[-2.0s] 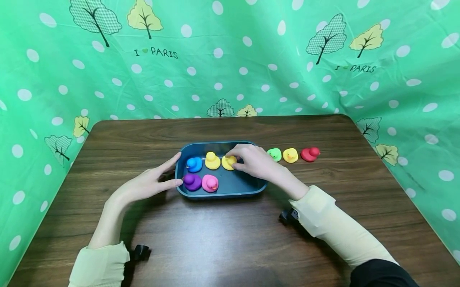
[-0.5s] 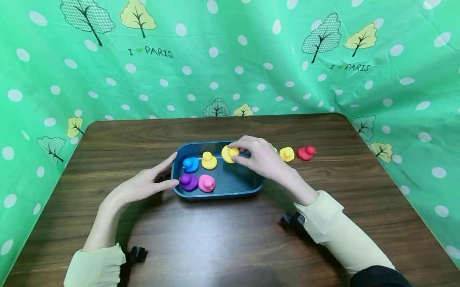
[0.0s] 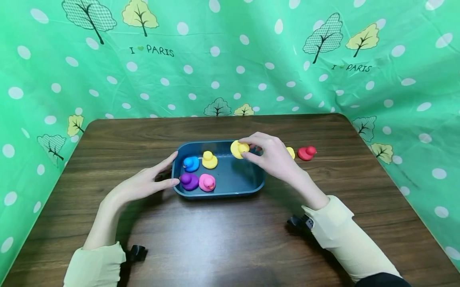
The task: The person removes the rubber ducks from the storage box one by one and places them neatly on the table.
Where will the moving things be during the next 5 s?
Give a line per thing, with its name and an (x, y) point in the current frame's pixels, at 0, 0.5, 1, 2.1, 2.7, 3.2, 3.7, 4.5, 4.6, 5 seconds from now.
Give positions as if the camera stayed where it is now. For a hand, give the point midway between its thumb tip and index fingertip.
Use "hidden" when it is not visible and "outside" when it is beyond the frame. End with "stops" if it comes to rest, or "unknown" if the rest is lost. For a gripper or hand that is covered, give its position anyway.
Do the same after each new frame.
yellow rubber duck: (239, 149) (255, 147) (271, 152) (280, 158) (278, 162) (277, 165) (275, 169) (274, 172) stops
right hand: (247, 148) (263, 147) (280, 152) (289, 156) (288, 161) (286, 164) (284, 167) (282, 171) (282, 170) (286, 164)

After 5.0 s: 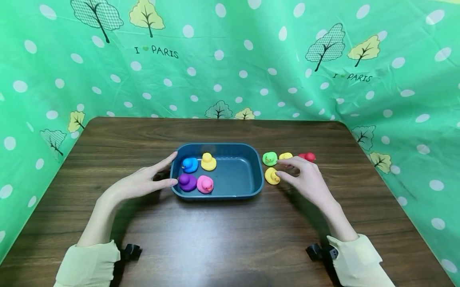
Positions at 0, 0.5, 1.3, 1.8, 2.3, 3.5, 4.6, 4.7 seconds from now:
right hand: (285, 169) (289, 160) (275, 158) (260, 156) (238, 160) (208, 178) (212, 178) (214, 176)

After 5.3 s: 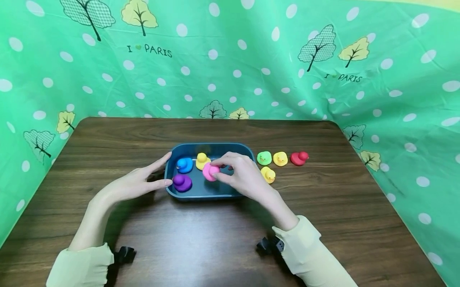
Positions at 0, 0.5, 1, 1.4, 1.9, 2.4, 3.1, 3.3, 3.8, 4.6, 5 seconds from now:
pink rubber duck: (211, 171) (221, 167) (235, 163) (251, 160) (269, 160) (282, 161) (288, 159) (290, 160) (290, 163) (288, 167) (285, 172)
right hand: (218, 171) (228, 166) (243, 162) (259, 160) (278, 159) (292, 160) (297, 158) (298, 160) (298, 162) (296, 165) (295, 170)

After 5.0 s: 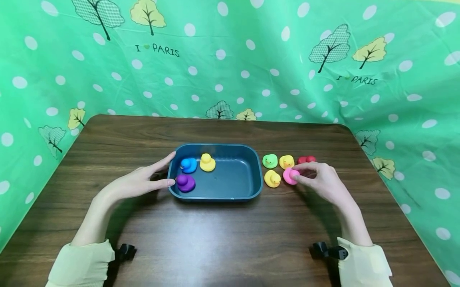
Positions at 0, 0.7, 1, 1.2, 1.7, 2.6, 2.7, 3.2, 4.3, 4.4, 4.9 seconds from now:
right hand: (301, 174) (299, 176) (298, 177) (299, 177) (299, 175) (302, 162) (301, 161) (286, 152) (246, 147) (243, 148) (226, 150)

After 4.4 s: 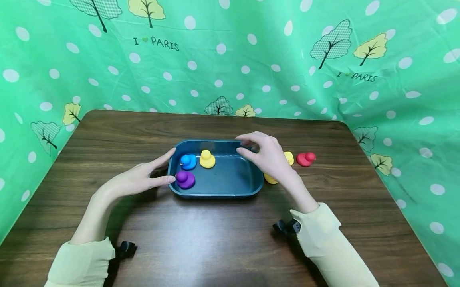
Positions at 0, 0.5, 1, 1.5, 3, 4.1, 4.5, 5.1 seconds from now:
yellow rubber duck: (207, 159) (207, 159) (207, 159) (207, 159) (207, 159) (239, 146) (255, 145) (282, 148)
right hand: (244, 144) (227, 146) (213, 151) (210, 153) (209, 154) (245, 141) (263, 140) (291, 144)

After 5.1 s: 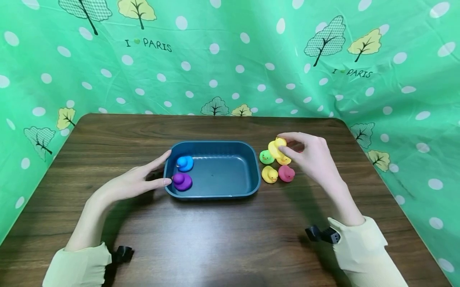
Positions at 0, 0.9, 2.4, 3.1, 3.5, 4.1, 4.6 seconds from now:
yellow rubber duck: (277, 147) (305, 156) (317, 160) (317, 161) (314, 164) (310, 171) (307, 174)
right hand: (287, 143) (314, 150) (329, 155) (328, 156) (325, 159) (319, 168) (315, 171)

